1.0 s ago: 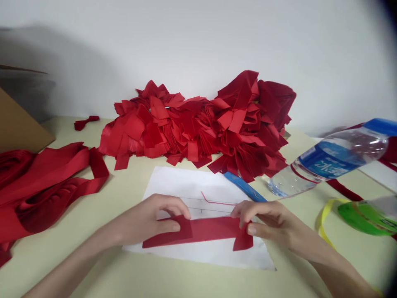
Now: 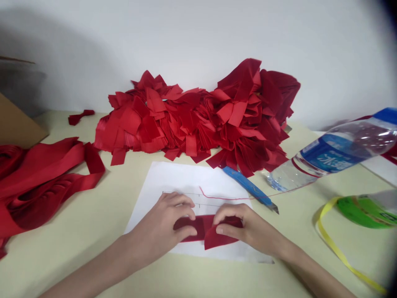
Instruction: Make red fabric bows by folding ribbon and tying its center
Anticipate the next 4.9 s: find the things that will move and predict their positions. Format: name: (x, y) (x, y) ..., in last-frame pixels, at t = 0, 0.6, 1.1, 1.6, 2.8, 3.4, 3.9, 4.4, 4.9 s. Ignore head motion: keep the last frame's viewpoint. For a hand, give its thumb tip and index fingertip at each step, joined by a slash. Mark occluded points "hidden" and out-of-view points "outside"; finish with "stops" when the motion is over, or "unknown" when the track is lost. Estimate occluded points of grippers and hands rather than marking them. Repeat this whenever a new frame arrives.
red velvet ribbon strip: (202, 228) (202, 226) (202, 226) (196, 226) (193, 226) (190, 228) (196, 226) (198, 231) (196, 230)
left hand: (191, 227)/(194, 226) (185, 234)/(188, 235) (185, 235)/(187, 236) (182, 234)/(190, 215) (183, 224)/(194, 237) (184, 213)/(186, 224) (187, 212)/(188, 218) (174, 220)/(183, 224) (192, 218)/(193, 228)
right hand: (216, 227)/(214, 229) (216, 226)/(214, 229) (216, 225)/(214, 228) (204, 216)/(199, 216) (199, 239)/(197, 245) (196, 236)/(195, 239) (199, 245)/(198, 243) (199, 222)/(198, 223) (198, 219)/(199, 228)

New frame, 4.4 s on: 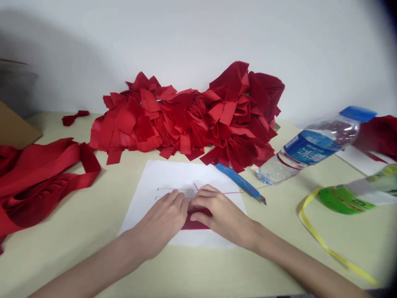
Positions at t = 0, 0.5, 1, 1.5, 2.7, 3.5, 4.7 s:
red velvet ribbon strip: (192, 223) (189, 222) (191, 205) (188, 219) (189, 217) (188, 216) (187, 215)
left hand: (169, 214)/(178, 217) (186, 211)/(187, 219) (177, 209)/(182, 206) (181, 238)/(187, 233) (182, 210)/(182, 224) (178, 208)/(178, 220) (181, 218)/(182, 228)
right hand: (192, 214)/(191, 215) (192, 211)/(193, 220) (210, 207)/(207, 197) (199, 230)/(193, 229) (198, 212)/(195, 220) (195, 209)/(197, 216) (196, 220)/(196, 219)

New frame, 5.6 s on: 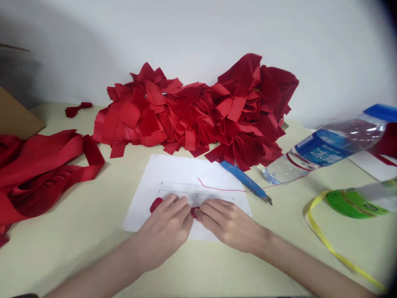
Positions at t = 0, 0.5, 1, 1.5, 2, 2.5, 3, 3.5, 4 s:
red velvet ribbon strip: (194, 213) (195, 217) (192, 214) (195, 213) (193, 215) (194, 213) (193, 212) (196, 211) (184, 188)
left hand: (182, 218)/(180, 224) (191, 211)/(187, 222) (188, 208)/(180, 220) (186, 211)/(184, 216) (185, 222)/(184, 225) (185, 215)/(183, 222) (188, 209)/(185, 217) (198, 210)/(190, 219) (185, 182)/(188, 191)
right hand: (204, 218)/(199, 215) (201, 212)/(197, 215) (200, 210)/(203, 216) (199, 210)/(203, 211) (205, 223)/(202, 221) (200, 222)/(199, 216) (196, 210)/(199, 210) (200, 209)/(203, 209) (224, 167)/(221, 166)

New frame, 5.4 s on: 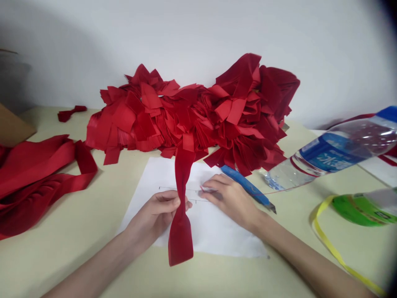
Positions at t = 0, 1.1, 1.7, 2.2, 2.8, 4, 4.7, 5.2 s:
red velvet ribbon strip: (182, 204) (186, 206) (185, 207) (192, 212) (194, 217) (188, 212) (193, 223) (201, 234)
thin red thread: (265, 194) (246, 200) (248, 201) (251, 204) (253, 204) (259, 204) (260, 206) (279, 196)
left hand: (184, 199)/(184, 208) (189, 200)/(197, 199) (188, 202)/(191, 209) (196, 211)/(201, 213) (197, 215)/(196, 221) (189, 205)/(194, 213) (195, 216)/(199, 234) (202, 225)/(204, 245)
right hand: (205, 191)/(204, 190) (200, 199)/(202, 200) (196, 205)/(194, 211) (195, 216)/(195, 224) (199, 218)/(202, 226) (200, 208)/(202, 217) (204, 224)/(207, 227) (211, 230)/(212, 230)

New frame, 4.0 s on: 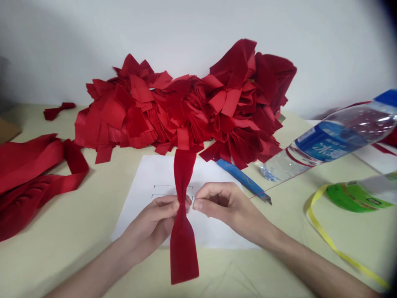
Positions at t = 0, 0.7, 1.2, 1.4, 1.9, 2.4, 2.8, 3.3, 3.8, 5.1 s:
red velvet ribbon strip: (182, 208) (187, 219) (194, 230) (189, 221) (199, 245) (209, 201) (190, 218) (194, 219) (195, 224) (190, 216)
thin red thread: (253, 197) (254, 199) (274, 188) (276, 189) (257, 197) (259, 202) (261, 206) (256, 205) (274, 187) (255, 206)
left hand: (183, 201)/(188, 208) (189, 212)/(193, 230) (195, 221)/(198, 241) (189, 209)/(195, 221) (199, 236)/(201, 228) (188, 242)/(183, 236) (182, 226)/(186, 231) (188, 220)/(162, 224) (188, 227)/(170, 230) (182, 216)/(189, 221)
right hand: (194, 204)/(196, 212) (197, 220)/(201, 223) (205, 226)/(206, 225) (206, 225)/(212, 226) (200, 229)/(197, 225) unknown

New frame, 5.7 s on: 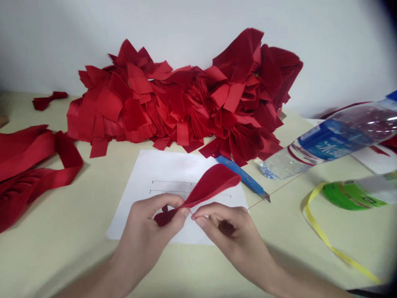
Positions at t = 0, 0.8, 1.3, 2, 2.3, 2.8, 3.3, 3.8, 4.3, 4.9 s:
red velvet ribbon strip: (185, 205) (184, 217) (191, 220) (187, 207) (189, 213) (192, 219) (208, 269) (194, 216) (197, 217) (194, 212)
thin red thread: (256, 204) (254, 200) (255, 197) (259, 205) (260, 199) (261, 198) (275, 186) (264, 199) (278, 187) (254, 193)
left hand: (182, 209)/(184, 211) (179, 214)/(183, 225) (185, 222)/(185, 238) (187, 208)/(187, 214) (191, 206)/(190, 225) (191, 216)/(195, 227) (201, 269)/(202, 284) (194, 210)/(200, 222) (198, 211)/(206, 218) (198, 218)/(201, 214)
right hand: (197, 218)/(195, 226) (200, 214)/(196, 220) (196, 221)/(197, 230) (206, 222)/(198, 224) (203, 212)/(200, 225) (204, 214)/(206, 225) (209, 250)/(209, 250) (205, 219)/(204, 231) (202, 209)/(203, 221) (198, 206)/(198, 214)

